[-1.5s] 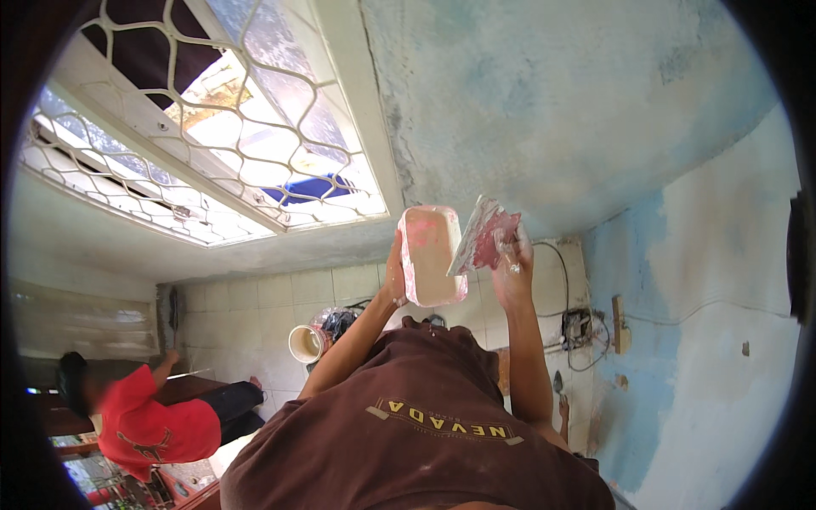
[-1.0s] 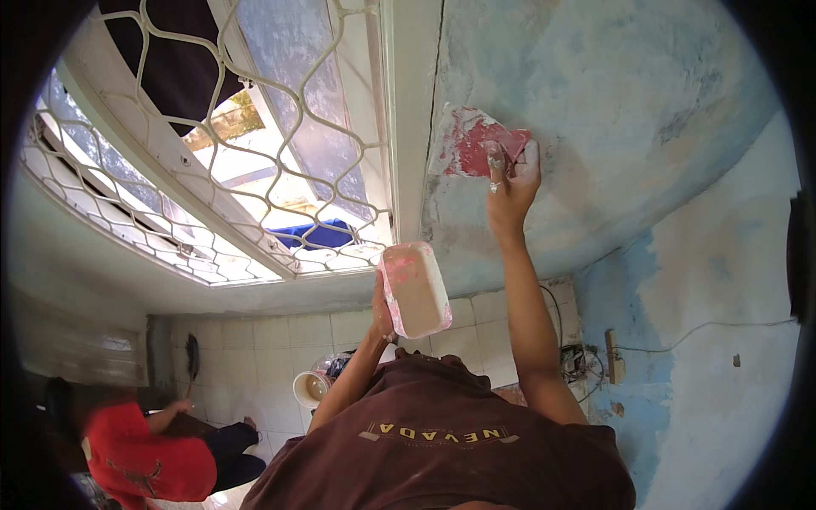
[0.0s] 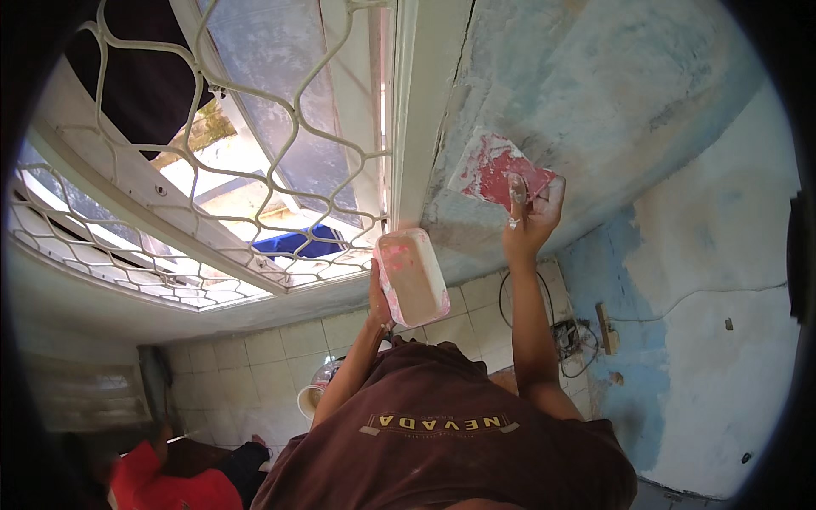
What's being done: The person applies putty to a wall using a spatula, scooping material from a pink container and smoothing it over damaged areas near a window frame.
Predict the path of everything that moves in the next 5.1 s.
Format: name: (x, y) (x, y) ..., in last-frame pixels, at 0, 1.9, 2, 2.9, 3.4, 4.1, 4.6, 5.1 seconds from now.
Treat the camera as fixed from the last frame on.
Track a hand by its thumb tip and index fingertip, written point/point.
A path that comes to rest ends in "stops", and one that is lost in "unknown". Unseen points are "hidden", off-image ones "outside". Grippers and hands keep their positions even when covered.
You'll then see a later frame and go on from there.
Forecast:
pink rectangular putty container: (412, 277) (444, 300) (444, 299) (480, 320) (489, 341) (475, 321) (491, 332) (491, 341)
red putty spatula: (498, 172) (509, 246) (506, 254) (529, 307) (543, 286) (527, 308) (546, 323) (539, 317)
left hand: (372, 259)/(404, 247) (406, 274)/(441, 269) (407, 274)/(442, 269) (452, 287)/(483, 286) (464, 305)/(491, 306) (446, 300)/(473, 293) (464, 301)/(493, 300) (466, 307)/(493, 306)
right hand: (514, 182)/(526, 177) (539, 257)/(534, 250) (535, 266)/(529, 258) (544, 300)/(551, 277) (556, 282)/(565, 265) (546, 322)/(540, 307) (555, 317)/(561, 294) (553, 307)/(559, 289)

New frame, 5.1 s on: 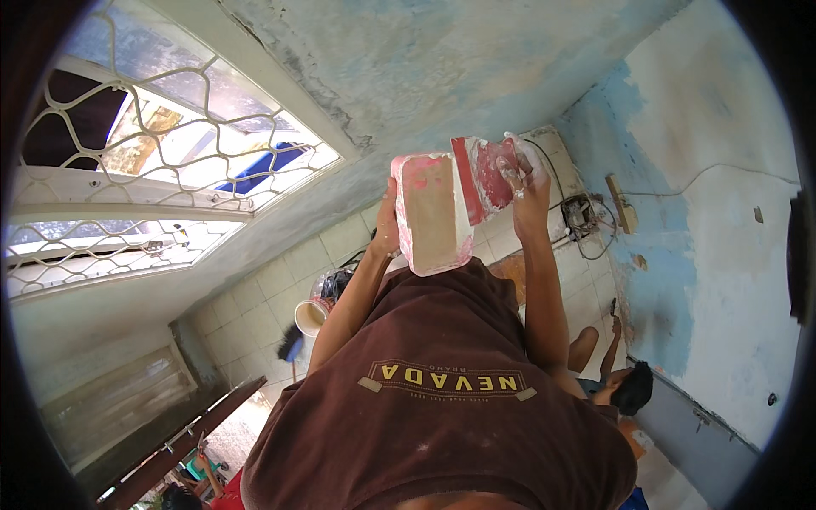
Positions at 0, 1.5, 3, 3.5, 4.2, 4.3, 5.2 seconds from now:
pink rectangular putty container: (432, 214) (430, 203) (418, 200) (413, 190) (430, 209) (432, 206) (423, 194)
red putty spatula: (486, 176) (486, 177) (492, 165) (490, 187) (452, 162) (462, 164) (468, 168)
left hand: (387, 178)/(429, 172) (380, 178)/(421, 161) (369, 183)/(409, 166) (360, 173)/(400, 152) (392, 184)/(431, 170) (385, 184)/(422, 167) (374, 176)/(412, 158)
right hand: (499, 161)/(508, 138) (500, 165)/(510, 146) (503, 173)/(507, 163) (505, 201)/(510, 193) (469, 180)/(475, 179) (484, 178)/(490, 177) (491, 164)/(495, 155)

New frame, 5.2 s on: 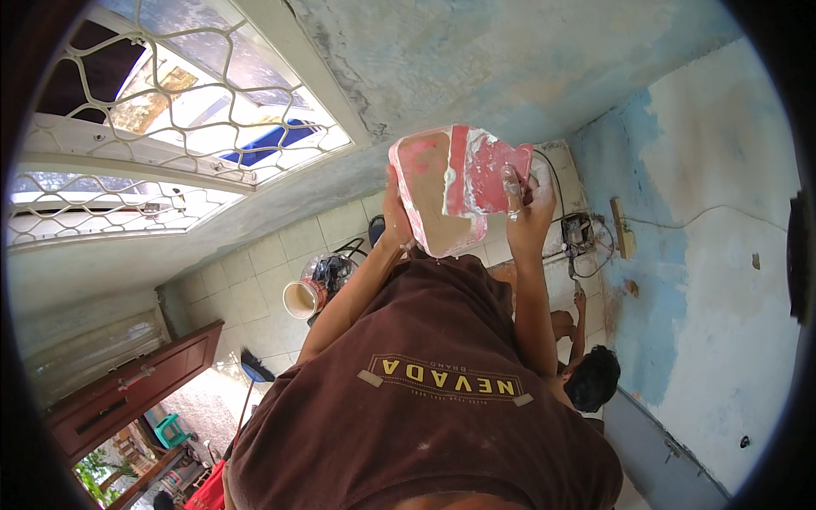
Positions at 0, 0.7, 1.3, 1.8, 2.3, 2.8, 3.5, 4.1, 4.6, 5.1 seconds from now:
pink rectangular putty container: (433, 191) (443, 213) (410, 202) (365, 190) (348, 185) (340, 198) (302, 183) (302, 180) (307, 188) (306, 190)
red putty spatula: (485, 172) (499, 151) (450, 162) (406, 184) (379, 147) (361, 118) (390, 57) outside outside outside
left hand: (386, 166)/(426, 153) (397, 178)/(440, 171) (358, 185)/(402, 168) (317, 183)/(356, 159) (298, 174)/(336, 151) (292, 179)/(331, 158) (261, 185)/(283, 160) (259, 179)/(286, 153) (265, 185)/(296, 160) (265, 188)/(293, 164)
right hand: (508, 171)/(513, 163) (525, 146)/(526, 145) (487, 181)/(480, 162) (449, 200)/(434, 182) (388, 135)/(398, 104) (370, 105)/(385, 77) (405, 66)/(425, 58) outside outside (306, 12)/outside

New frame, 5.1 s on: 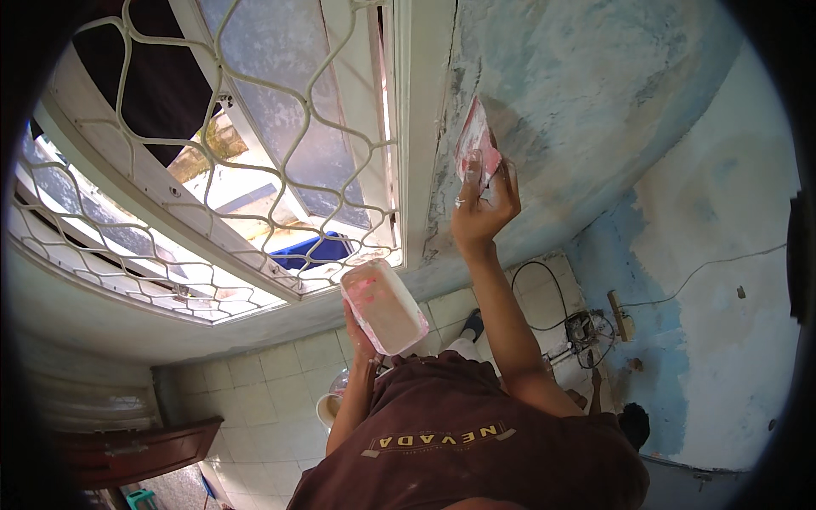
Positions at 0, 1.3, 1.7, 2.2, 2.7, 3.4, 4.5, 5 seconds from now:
pink rectangular putty container: (384, 307) (390, 313) (393, 314) (389, 313) (393, 310) (386, 312) (413, 302) (432, 306)
red putty spatula: (477, 143) (423, 171) (436, 153) (471, 147) (436, 156) (401, 182) (425, 315) (450, 310)
left hand: (343, 300)/(369, 281) (349, 307)/(378, 288) (352, 307)/(381, 289) (348, 309)/(375, 290) (352, 305)/(380, 286) (344, 306)/(370, 285) (378, 295)/(407, 274) (394, 293)/(424, 276)
right hand: (472, 160)/(480, 138) (421, 195)/(427, 169) (429, 183)/(436, 166) (484, 157)/(486, 153) (425, 189)/(432, 169) (398, 193)/(407, 170) (427, 308)/(431, 288) (463, 290)/(466, 291)

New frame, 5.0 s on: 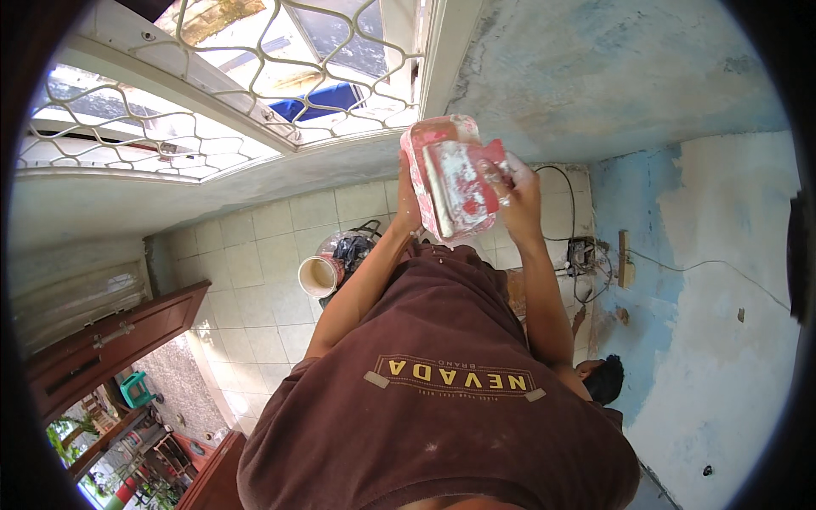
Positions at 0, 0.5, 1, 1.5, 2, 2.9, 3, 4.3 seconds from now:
pink rectangular putty container: (442, 175) (446, 175) (454, 180) (463, 184) (462, 179) (450, 177) stops
red putty spatula: (464, 184) (487, 169) (498, 178) (506, 174) (508, 166) (497, 159) (495, 158) (479, 159)
left hand: (400, 150)/(440, 139) (403, 151)/(445, 135) (407, 156)/(447, 139) (415, 159)/(458, 146) (413, 154)/(457, 138) (402, 152)/(440, 141) (402, 152)/(438, 141) (410, 147)/(445, 140)
right hand: (485, 163)/(488, 166) (498, 174)/(508, 166) (517, 184)/(524, 185) (523, 178)/(531, 189) (525, 167)/(532, 183) (511, 147)/(524, 152) (509, 147)/(523, 153) (494, 145)/(499, 154)

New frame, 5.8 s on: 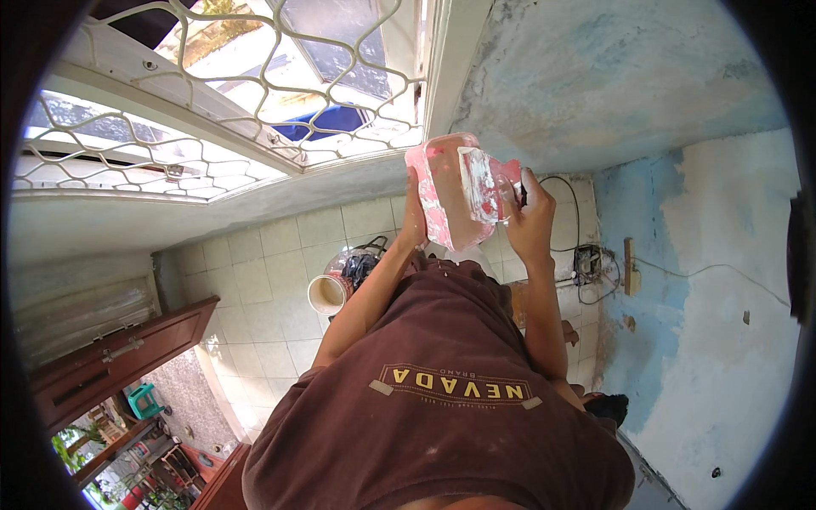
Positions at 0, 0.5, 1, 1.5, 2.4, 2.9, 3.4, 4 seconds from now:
pink rectangular putty container: (450, 191) (443, 187) (440, 188) (447, 203) (443, 203) (450, 213) (460, 226) (431, 189)
red putty spatula: (488, 185) (482, 185) (482, 178) (490, 185) (495, 167) (493, 156) (512, 150) (484, 179)
left hand: (410, 168)/(448, 161) (397, 164)/(436, 151) (395, 166)/(434, 158) (406, 167)/(445, 164) (402, 172)/(440, 165) (410, 179)/(445, 174) (427, 191)/(455, 190) (385, 166)/(423, 155)
right hand: (504, 187)/(511, 175) (521, 193)/(514, 174) (509, 197)/(506, 192) (507, 165)/(508, 161) (508, 141)/(512, 146) (512, 135)/(512, 142) (534, 136)/(532, 136) (522, 201)/(517, 175)

